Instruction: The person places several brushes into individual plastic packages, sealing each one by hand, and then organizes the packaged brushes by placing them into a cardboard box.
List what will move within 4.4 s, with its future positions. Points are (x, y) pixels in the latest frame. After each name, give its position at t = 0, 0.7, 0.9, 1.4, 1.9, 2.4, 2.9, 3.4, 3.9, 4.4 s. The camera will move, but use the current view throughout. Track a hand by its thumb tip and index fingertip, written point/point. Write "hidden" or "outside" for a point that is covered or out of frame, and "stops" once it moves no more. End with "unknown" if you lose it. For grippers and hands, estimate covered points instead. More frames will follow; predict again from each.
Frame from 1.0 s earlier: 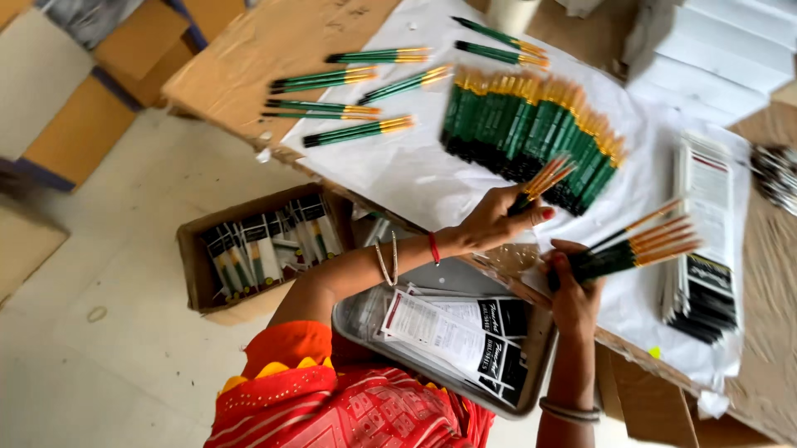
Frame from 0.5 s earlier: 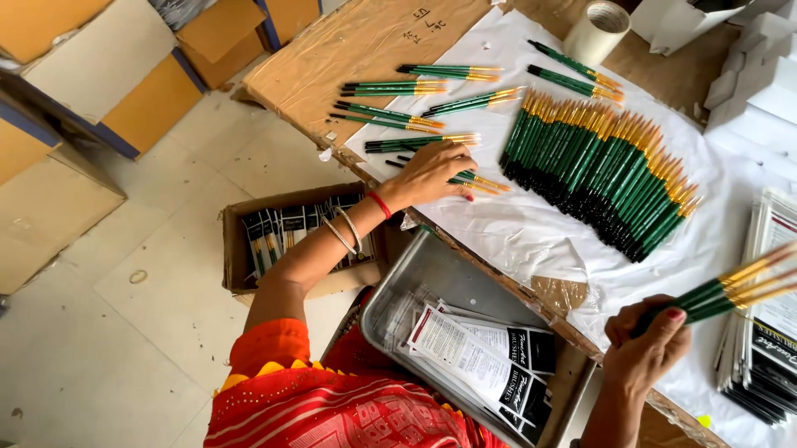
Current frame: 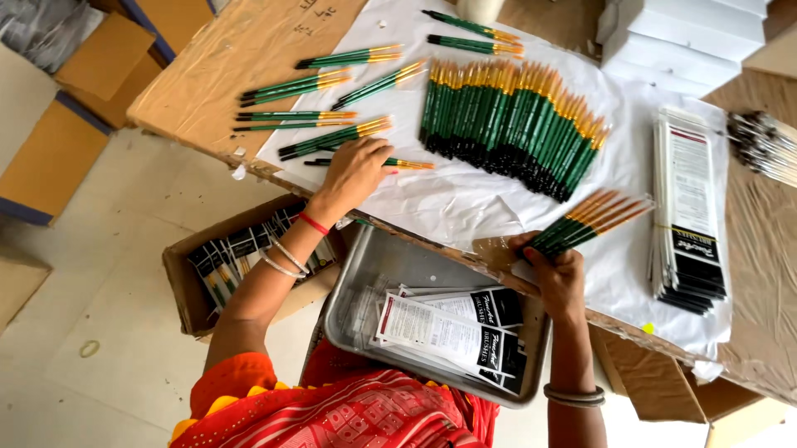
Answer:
bunch of green paintbrushes: (580, 228) (566, 224) (563, 223) (570, 232) (586, 228) (593, 227) (616, 164) (565, 214) (496, 206) (462, 224)
small bunch of green paintbrushes: hidden hidden hidden (559, 211) (507, 187) (410, 191) (423, 188) (409, 181) stops
left hand: (395, 172)/(390, 151) (403, 168)/(389, 133) (504, 200)/(517, 178) (563, 216)/(574, 203) (491, 206)/(504, 205) (422, 203)/(428, 178) (423, 191)/(430, 175) (416, 179)/(424, 168) (489, 216)/(499, 208) (497, 236)/(493, 206)
right hand: (531, 251)/(525, 240) (515, 251)/(514, 235) (515, 253)/(513, 235) (515, 255)/(512, 240) (518, 256)/(515, 234) (524, 252)/(522, 234) (601, 152)/(603, 175) (524, 235)/(526, 231) (547, 243)/(546, 228) (585, 175)/(599, 185)

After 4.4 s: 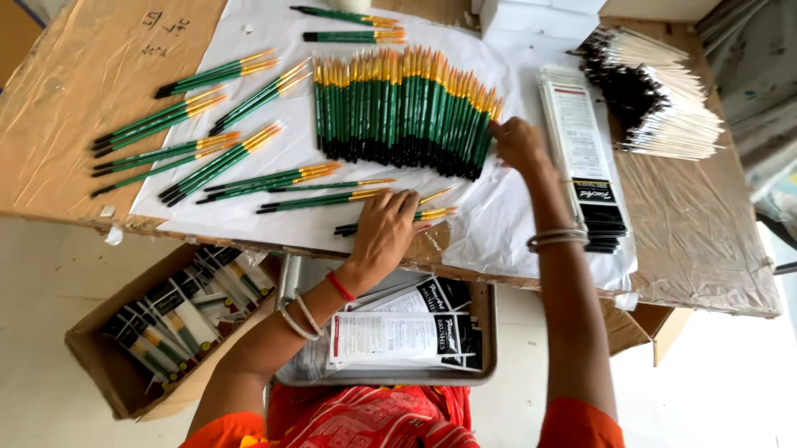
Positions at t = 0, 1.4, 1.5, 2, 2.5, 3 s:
bunch of green paintbrushes: (392, 220) (368, 213) stops
large bunch of green paintbrushes: (486, 134) (501, 202) (505, 201) (508, 204) (574, 207) (569, 203)
small bunch of green paintbrushes: hidden (471, 190) (470, 188) (472, 196) (459, 180) (445, 207)
left hand: (428, 221)/(416, 194) (490, 194)/(491, 185) (486, 189)/(490, 177) (489, 201)/(491, 193) (465, 191)/(469, 179) (451, 210)/(444, 196)
right hand: (493, 136)/(508, 142) (460, 240)/(459, 216) (461, 239)/(463, 213) (457, 242)/(460, 224) (513, 219)/(511, 219) (532, 223)/(513, 224)

